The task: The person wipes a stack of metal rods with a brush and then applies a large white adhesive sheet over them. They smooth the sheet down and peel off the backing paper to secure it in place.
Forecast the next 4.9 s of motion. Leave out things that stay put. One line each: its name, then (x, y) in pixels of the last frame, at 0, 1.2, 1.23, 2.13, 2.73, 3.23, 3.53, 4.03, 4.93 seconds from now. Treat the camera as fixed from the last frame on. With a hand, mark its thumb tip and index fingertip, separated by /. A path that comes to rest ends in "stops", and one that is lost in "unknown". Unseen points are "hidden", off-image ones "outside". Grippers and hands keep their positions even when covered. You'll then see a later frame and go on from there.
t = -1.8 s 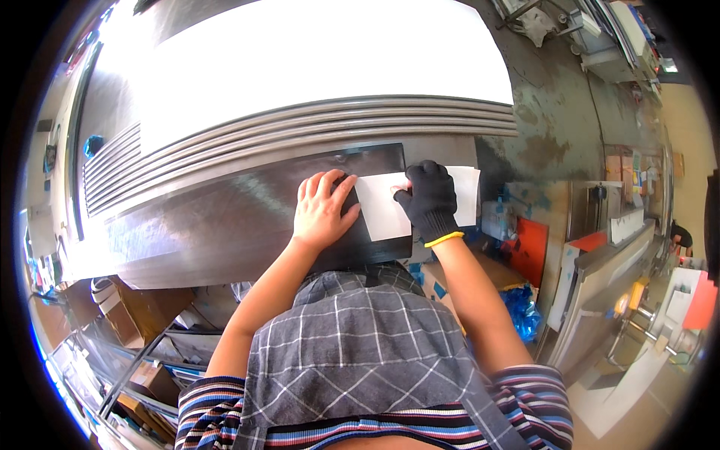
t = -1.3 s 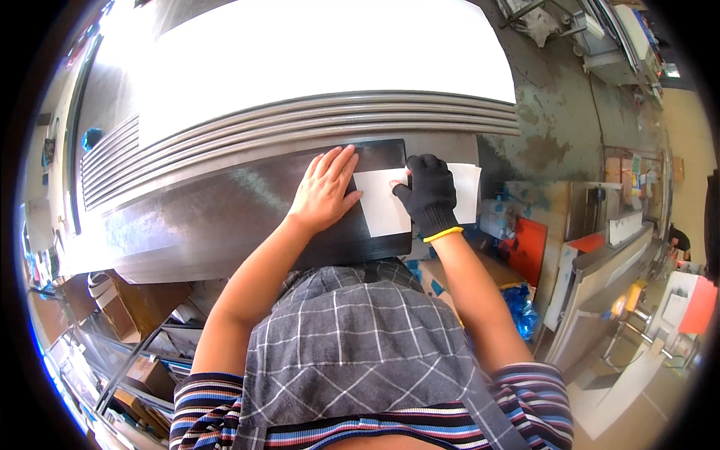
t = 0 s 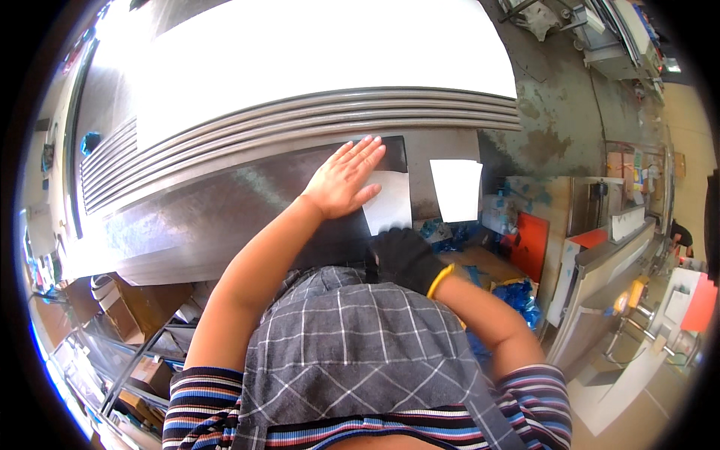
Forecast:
small white backing paper: (388, 202) (447, 169) (471, 181) (458, 174) stops
large black-and-white sheet: (261, 211) (261, 211) (261, 211) (263, 221) (260, 229) (261, 236) (242, 235) (246, 231) (262, 109)
left hand: (379, 185)/(381, 146) (288, 192)/(283, 168) (287, 194)/(281, 168) unknown
right hand: (380, 247)/(385, 240) (445, 171)/(457, 151) (428, 171)/(439, 152) (404, 154)/(402, 143) (381, 249)/(380, 236) (400, 208)/(395, 191) (414, 165)/(406, 166) (425, 158)/(419, 157) (541, 80)/(543, 72)

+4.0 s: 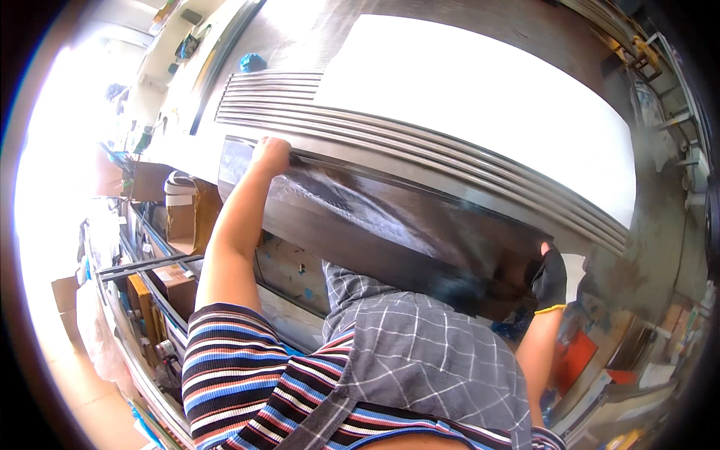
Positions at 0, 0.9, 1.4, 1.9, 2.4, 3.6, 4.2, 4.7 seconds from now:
large black-and-white sheet: (380, 227) (483, 150) (527, 107) (518, 109) (496, 103) (484, 96) stops
left hand: (281, 160)/(284, 157) (176, 102)/(181, 84) (400, 89)/(390, 89) (383, 106)/(374, 93) (360, 99)/(355, 99) (297, 100)/(293, 102) (304, 105)/(300, 108) (302, 107)/(298, 110)
right hand: (545, 247)/(541, 244) (652, 224)/(655, 218) (635, 225)/(631, 224) (620, 229)/(618, 233) (616, 229)/(615, 235) (629, 236)/(624, 236) stops

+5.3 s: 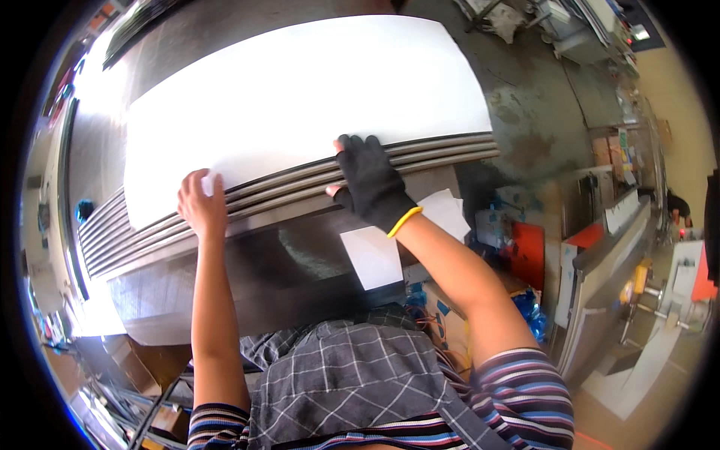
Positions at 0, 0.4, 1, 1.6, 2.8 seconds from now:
large black-and-white sheet: (304, 90) (290, 96) stops
small white backing paper: (374, 258) (374, 258) (365, 252) (363, 250) (413, 235)
left hand: (215, 179)/(202, 173) (260, 206)/(250, 194) (330, 255)/(326, 237) unknown
right hand: (348, 176)/(356, 141) (469, 152)/(481, 141) (383, 230)/(392, 223) (384, 217)/(386, 210) (423, 205)/(441, 180)

